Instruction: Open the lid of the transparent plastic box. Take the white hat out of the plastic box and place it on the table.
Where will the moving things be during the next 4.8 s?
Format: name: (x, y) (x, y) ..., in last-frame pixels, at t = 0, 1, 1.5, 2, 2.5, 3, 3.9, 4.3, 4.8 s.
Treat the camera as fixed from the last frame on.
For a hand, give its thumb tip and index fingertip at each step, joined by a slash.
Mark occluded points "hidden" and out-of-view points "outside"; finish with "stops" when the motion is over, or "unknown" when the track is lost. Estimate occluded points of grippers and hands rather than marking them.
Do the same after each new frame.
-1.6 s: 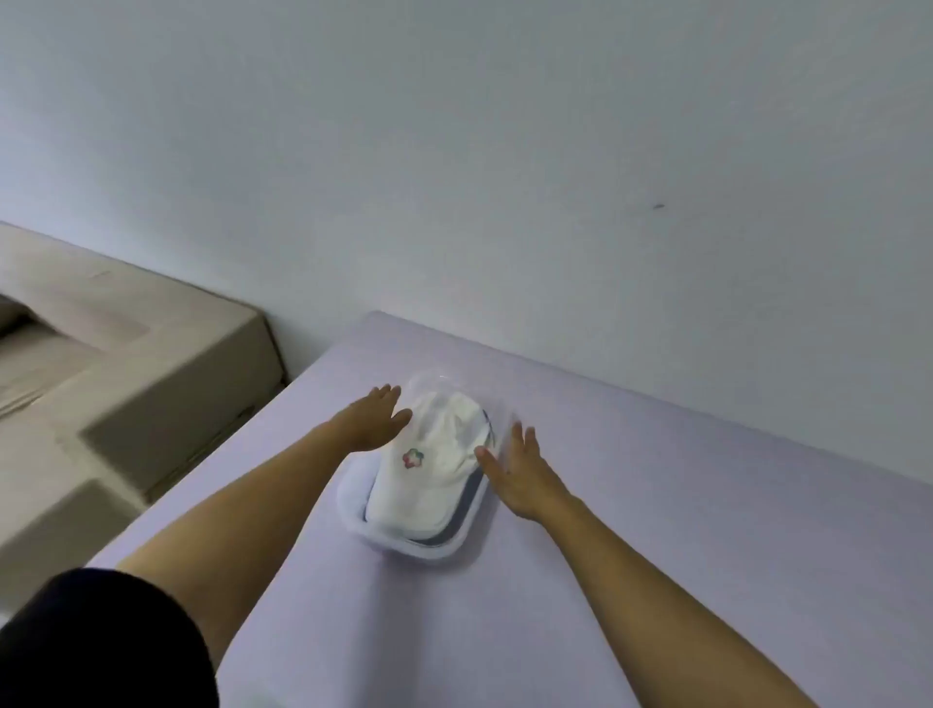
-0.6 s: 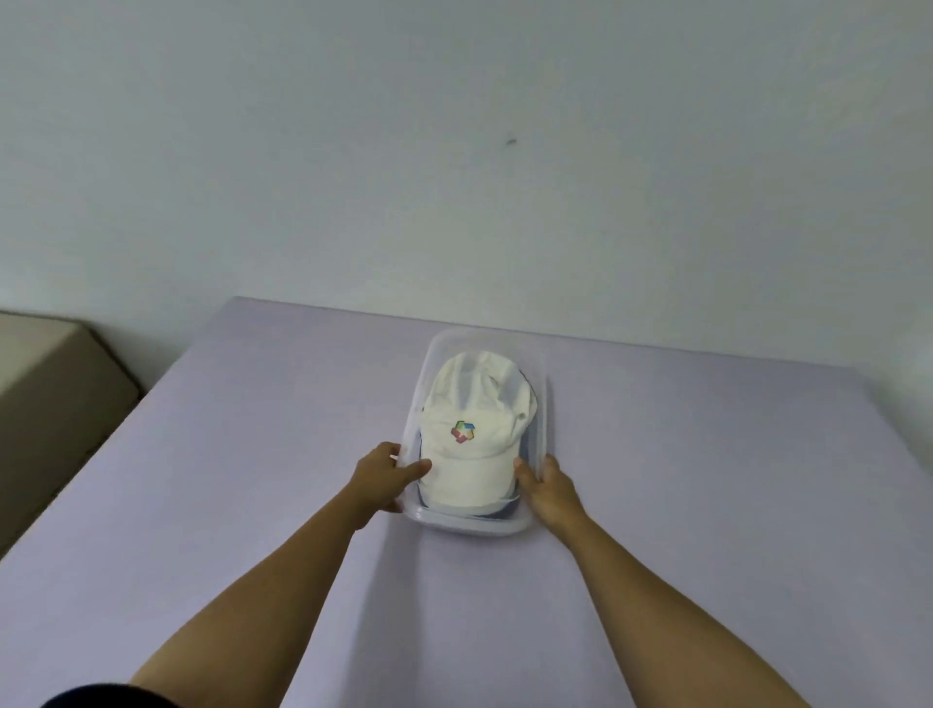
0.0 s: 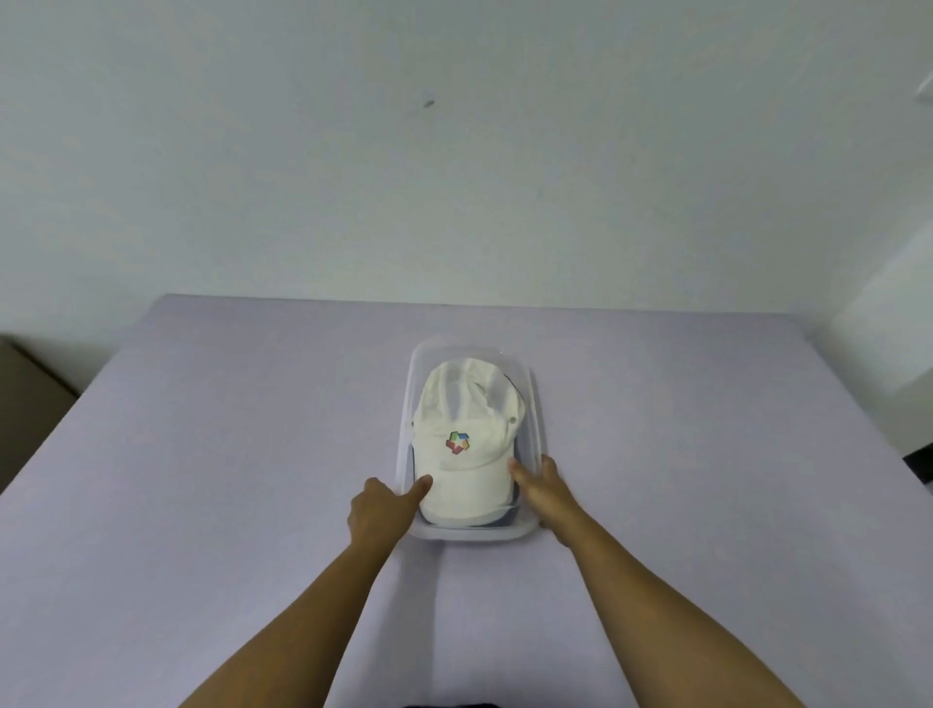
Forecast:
transparent plastic lid: (469, 438) (470, 435) (440, 408) (333, 436) (347, 449) stops
white cap with colorful logo: (466, 441) (465, 441) (465, 441) (465, 441) (465, 441) (465, 441) (463, 426) (470, 410) (622, 360)
left hand: (427, 476)/(384, 496) (429, 477)/(399, 505) (372, 446)/(352, 424) (259, 478)/(251, 466) (286, 497)/(276, 494) (374, 436)/(355, 415) (425, 443)/(400, 418) (451, 377)/(426, 368) (608, 322)/(598, 320)
right hand: (508, 456)/(539, 452) (511, 458)/(540, 455) (536, 445)/(540, 455) (530, 494)/(539, 460) (530, 493)/(541, 457) (494, 494)/(478, 434) (495, 501)/(470, 434) (515, 451)/(494, 420) (617, 420)/(648, 374)

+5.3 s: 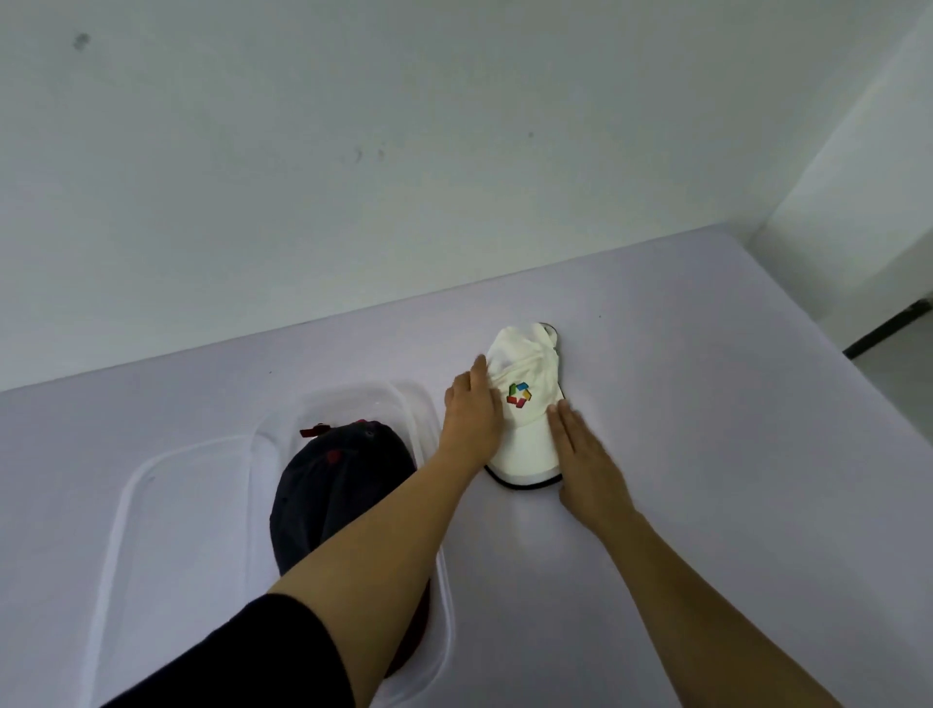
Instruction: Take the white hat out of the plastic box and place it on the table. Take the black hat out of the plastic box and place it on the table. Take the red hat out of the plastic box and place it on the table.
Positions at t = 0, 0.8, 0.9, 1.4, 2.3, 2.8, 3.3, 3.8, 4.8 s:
black cap with maroon brim: (347, 533) (345, 556) (342, 540) (393, 565) (595, 617) stops
red cap with black patch: hidden hidden hidden (295, 692) (295, 692) (333, 576) (344, 549) (341, 527) (683, 427)
left hand: (493, 387)/(478, 356) (262, 497)/(278, 499) (247, 507)/(267, 490) (317, 559)/(299, 456) (352, 530)/(307, 493) (380, 555)/(280, 546) (373, 550)/(319, 554) (314, 542)/(307, 537) (674, 469)/(652, 448)
right hand: (578, 472)/(559, 405) (382, 498)/(380, 495) (375, 500)/(366, 493) (476, 497)/(451, 521) (468, 598)/(466, 528) (391, 672)/(411, 569) (394, 658)/(398, 575) (381, 681)/(420, 568) (751, 475)/(754, 444)

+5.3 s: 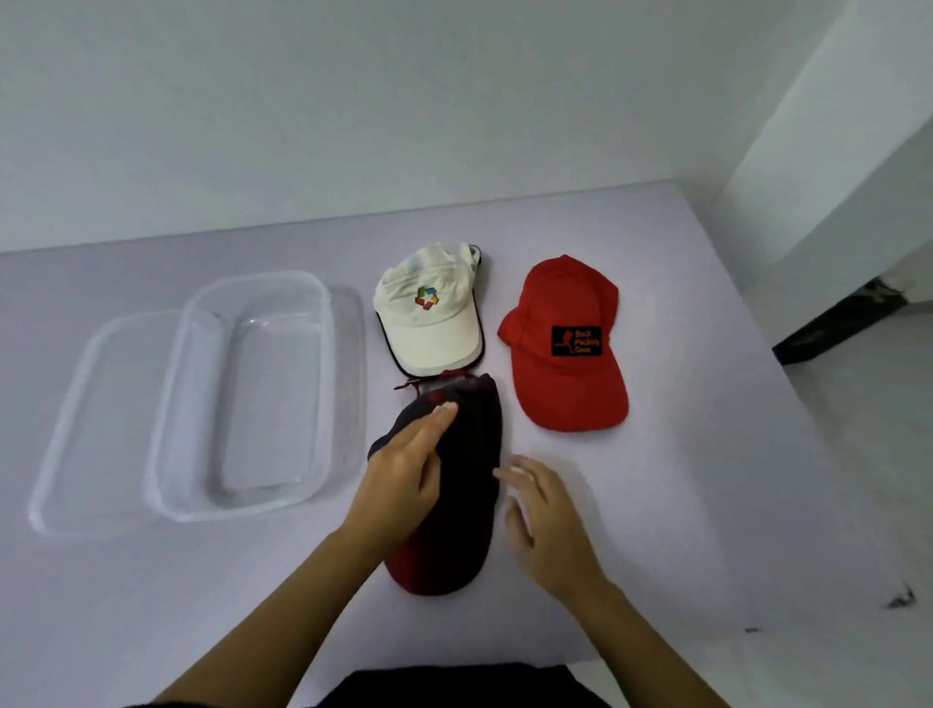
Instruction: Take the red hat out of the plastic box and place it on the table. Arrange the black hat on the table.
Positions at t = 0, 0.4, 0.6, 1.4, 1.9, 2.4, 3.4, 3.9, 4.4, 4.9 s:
black cap with maroon brim: (449, 482) (415, 469) (418, 467) (409, 455) (405, 452) (404, 453) (431, 431) (400, 442) (411, 451) (429, 454)
left hand: (430, 445)/(445, 398) (418, 594)/(415, 512) (404, 602)/(385, 503) (384, 533)/(365, 480) (373, 538)/(353, 473) (374, 530)/(353, 448) (364, 517)/(384, 492) (345, 519)/(374, 489) (349, 529)/(352, 533) (388, 484)/(419, 485)
right hand: (508, 500)/(499, 457) (428, 567)/(441, 477) (437, 577)/(443, 489) (453, 520)/(456, 466) (444, 513)/(460, 445) (440, 519)/(433, 492) (481, 533)/(480, 434) (452, 532)/(450, 444) (481, 479)/(443, 486) (469, 479)/(439, 471)

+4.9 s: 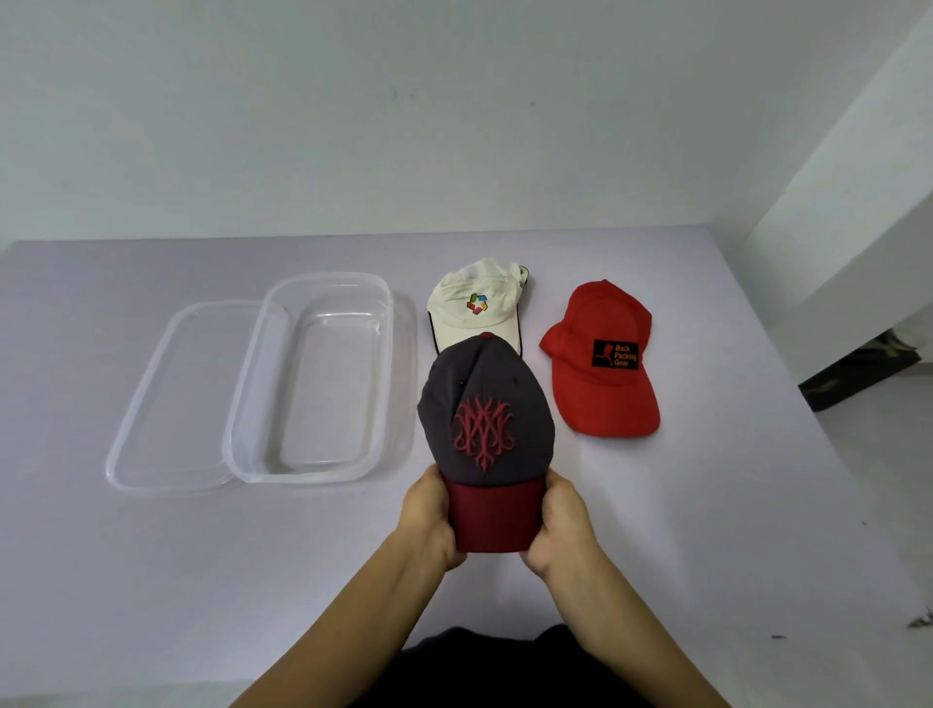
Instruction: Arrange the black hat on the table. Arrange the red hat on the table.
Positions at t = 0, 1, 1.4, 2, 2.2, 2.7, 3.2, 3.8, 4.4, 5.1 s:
black cap with maroon brim: (487, 441) (480, 470) (475, 517) (483, 475) (477, 469) (480, 470) (481, 464) (476, 466) (489, 453) (489, 453)
left hand: (456, 459)/(484, 462) (457, 388)/(467, 381) (483, 381)/(495, 382) (470, 438)/(478, 432) (466, 437)/(458, 427) (436, 423)/(446, 432) (434, 395)/(432, 418) (440, 408)/(438, 425) (478, 362)/(476, 350) (560, 348)/(583, 370)
right hand: (529, 461)/(502, 452) (548, 435)/(511, 442) (513, 430)/(499, 426) (525, 400)/(523, 419) (516, 405)/(515, 420) (507, 413)/(512, 439) (503, 399)/(529, 429) (503, 412)/(502, 426) (630, 395)/(664, 404) (621, 435)/(632, 424)

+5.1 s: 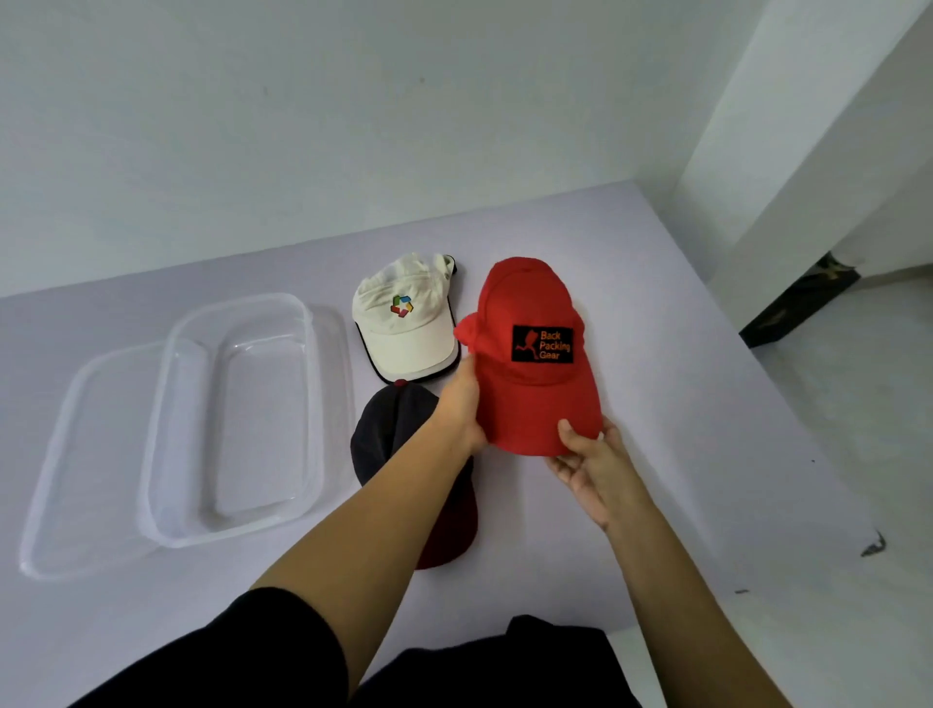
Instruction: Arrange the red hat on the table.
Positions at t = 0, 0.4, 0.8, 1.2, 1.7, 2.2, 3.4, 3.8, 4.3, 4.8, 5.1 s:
red cap with black patch: (531, 356) (554, 384) (557, 394) (525, 381) (524, 367) (542, 401) (549, 363) (539, 376) (523, 376) (506, 382) (501, 382)
left hand: (481, 345)/(512, 362) (486, 371)/(520, 400) (519, 375)/(549, 405) (471, 385)/(501, 401) (449, 360)/(469, 374) (488, 315)/(508, 349) (502, 372)/(512, 360) (458, 329)/(471, 319) (455, 302)/(459, 289) (479, 306)/(466, 307) (482, 288)/(480, 309)
right hand: (556, 426)/(569, 410) (625, 380)/(586, 393) (554, 401)/(522, 419) (593, 399)/(554, 404) (613, 379)/(572, 381) (632, 376)/(590, 387) (571, 414)/(555, 377) (567, 427)/(561, 386) (541, 434)/(558, 383) (525, 450)/(544, 400) (524, 447)/(535, 393)

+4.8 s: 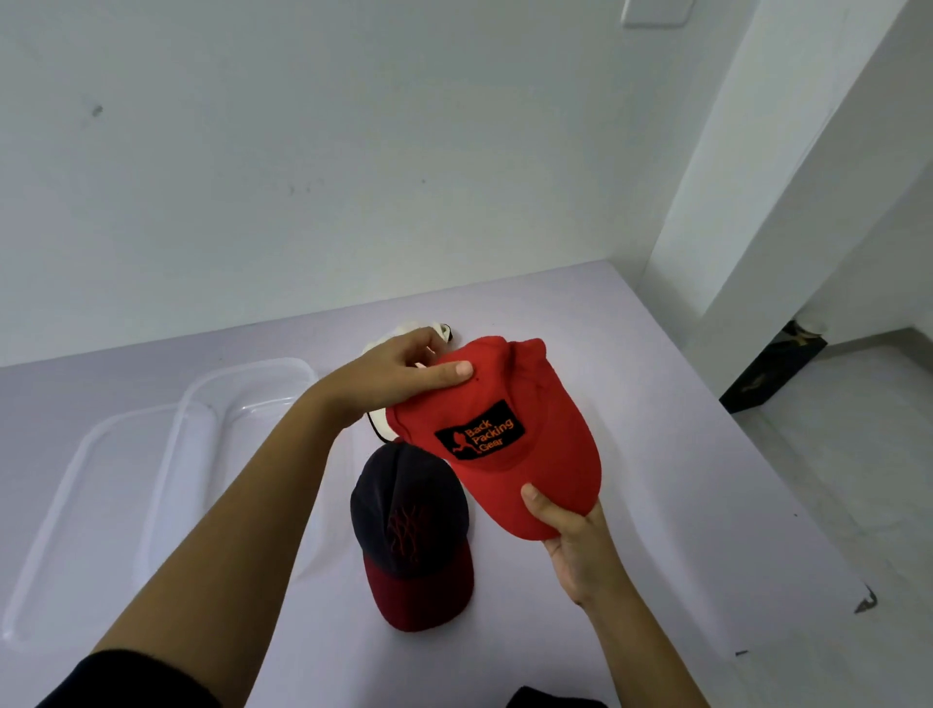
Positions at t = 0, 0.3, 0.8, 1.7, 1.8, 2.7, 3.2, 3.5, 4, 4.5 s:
red cap with black patch: (499, 432) (494, 430) (487, 427) (488, 451) (482, 454) (534, 493) (544, 487) (541, 494) (540, 499) (533, 501)
left hand: (473, 362)/(462, 365) (476, 348)/(474, 366) (476, 361)/(468, 378) (510, 345)/(492, 355) (500, 302)/(489, 306) (500, 518)/(490, 517) (504, 440)/(505, 438) (494, 455)/(501, 446) (509, 440)/(506, 431) (430, 380)/(433, 371)
right hand: (517, 495)/(533, 449) (515, 489)/(524, 443) (506, 484)/(518, 445) (498, 490)/(502, 462) (508, 481)/(507, 458) (563, 562)/(575, 611) (567, 435)/(561, 430) (561, 436)/(564, 447) (560, 436)/(562, 448) (563, 381)/(553, 385)

